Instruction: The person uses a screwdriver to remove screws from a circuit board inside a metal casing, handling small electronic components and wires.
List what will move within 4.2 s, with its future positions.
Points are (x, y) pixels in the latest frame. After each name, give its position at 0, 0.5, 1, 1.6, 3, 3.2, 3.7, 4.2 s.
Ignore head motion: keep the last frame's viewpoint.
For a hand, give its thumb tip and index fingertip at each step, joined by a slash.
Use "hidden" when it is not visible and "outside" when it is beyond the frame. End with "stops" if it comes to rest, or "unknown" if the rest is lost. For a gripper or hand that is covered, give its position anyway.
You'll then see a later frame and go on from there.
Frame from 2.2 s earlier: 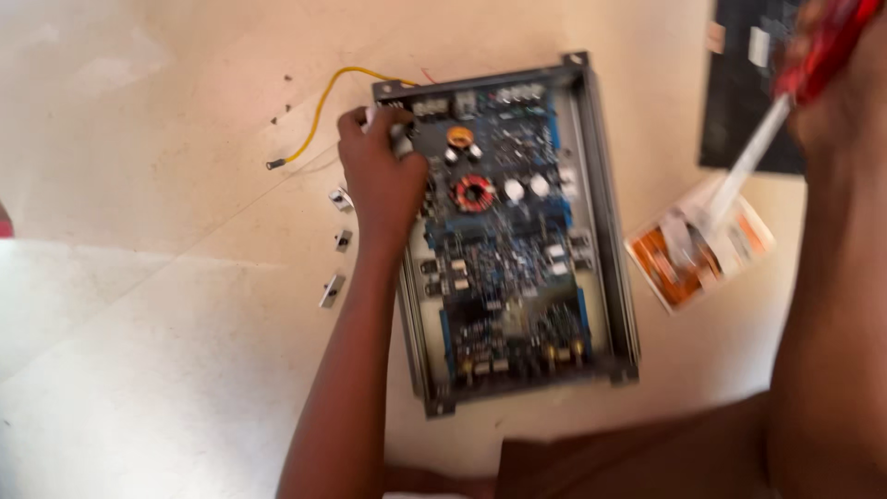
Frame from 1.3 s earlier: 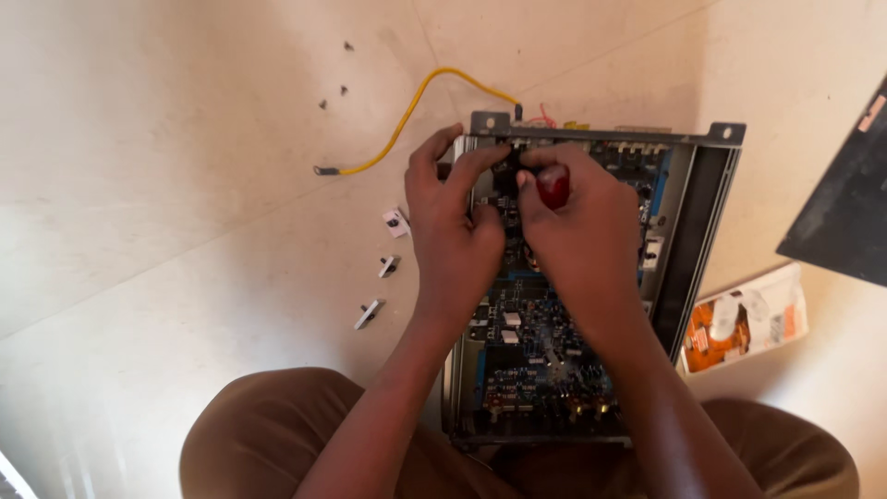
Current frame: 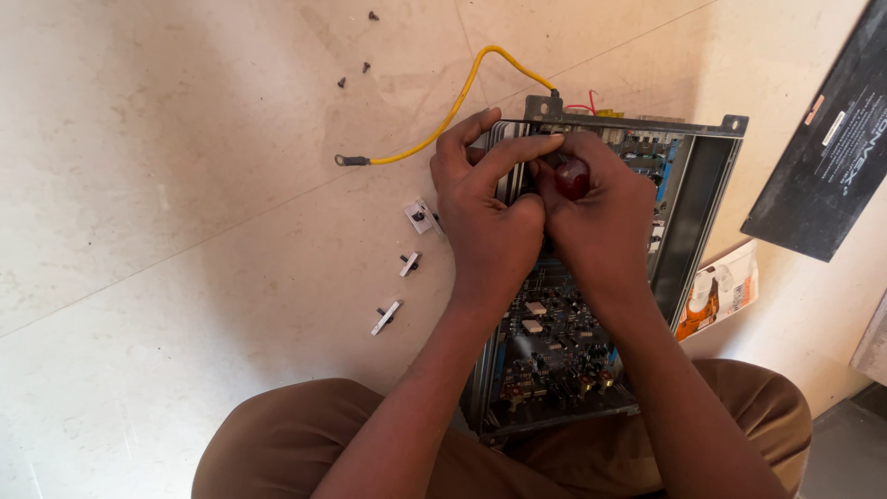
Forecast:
red-handled screwdriver: (570, 176) (568, 176) (588, 176) (567, 181) (578, 156) (585, 168) (575, 192) (564, 189)
left hand: (525, 194)/(553, 140) (522, 200)/(551, 143) (535, 192)/(558, 137) (530, 197)/(556, 138) (530, 180)/(523, 109) (537, 177)/(523, 108) (527, 186)/(519, 109) (529, 181)/(521, 108)
right hand: (537, 164)/(549, 148) (538, 165)/(554, 154) (552, 175)/(558, 155) (547, 184)/(555, 168) (549, 152)/(555, 143) (553, 161)/(565, 134) (553, 201)/(551, 175) (545, 194)/(552, 171)

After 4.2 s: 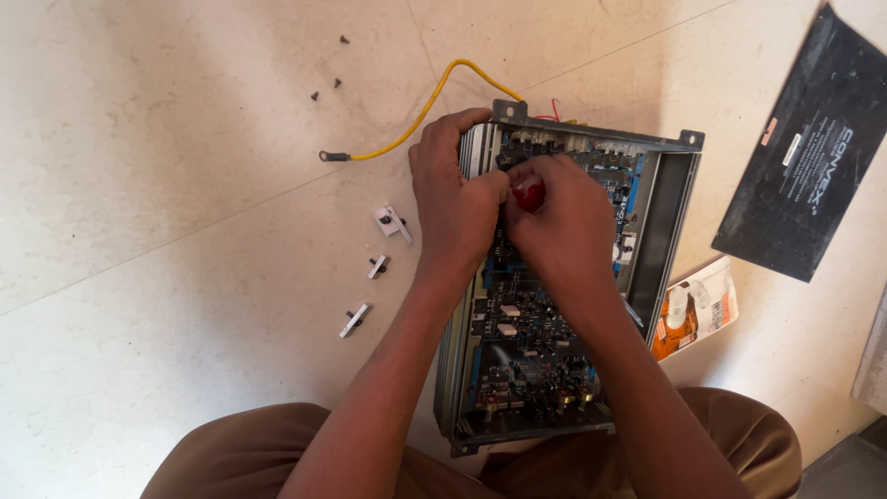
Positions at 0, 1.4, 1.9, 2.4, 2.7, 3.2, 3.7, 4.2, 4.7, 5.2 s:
red-handled screwdriver: (528, 191) (554, 171) (541, 161) (534, 168) (537, 167) (530, 177) (544, 167) stops
right hand: (511, 197)/(516, 176) (529, 168)/(535, 147) (511, 164)/(528, 151) (511, 167)/(519, 149) (512, 166)/(522, 154) (513, 176)/(522, 156) (515, 168)/(530, 155) (512, 167)/(522, 150) (512, 168)/(515, 147) (518, 171)/(521, 147)

